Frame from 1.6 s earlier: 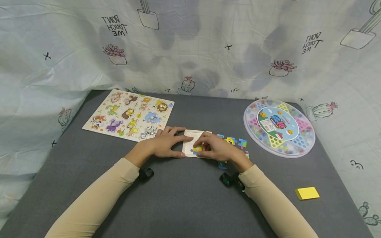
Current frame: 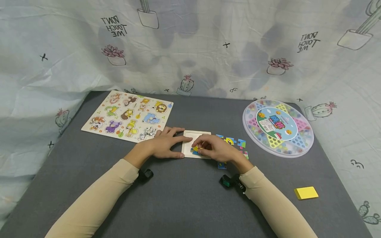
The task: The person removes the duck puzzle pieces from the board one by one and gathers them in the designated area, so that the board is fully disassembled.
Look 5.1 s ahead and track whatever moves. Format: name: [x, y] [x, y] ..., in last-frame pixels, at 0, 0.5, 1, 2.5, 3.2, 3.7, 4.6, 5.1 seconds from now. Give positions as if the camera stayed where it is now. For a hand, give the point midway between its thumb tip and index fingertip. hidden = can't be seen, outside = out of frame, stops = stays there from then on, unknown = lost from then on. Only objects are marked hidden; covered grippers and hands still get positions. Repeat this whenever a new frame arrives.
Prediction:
blue and yellow duck puzzle edge piece: [196, 149] [197, 149] [197, 149] [229, 160] [233, 164] [234, 165] stops
right hand: [193, 149] [195, 149] [195, 148] [228, 159] [232, 164] [230, 163] [211, 152] [204, 149]

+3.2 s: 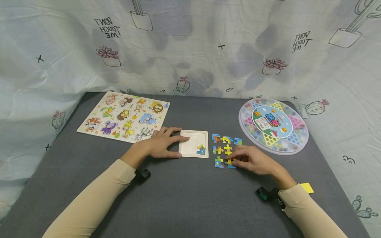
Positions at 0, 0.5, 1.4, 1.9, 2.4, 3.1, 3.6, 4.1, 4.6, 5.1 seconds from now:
blue and yellow duck puzzle corner piece: [201, 150] [201, 150] [201, 150] [202, 150] [201, 150] [202, 150] [203, 149] [217, 151] [234, 154] [243, 159]
right hand: [229, 162] [228, 161] [208, 151] [201, 149] [198, 149] [198, 152] [199, 150] [213, 153] [232, 156] [240, 159]

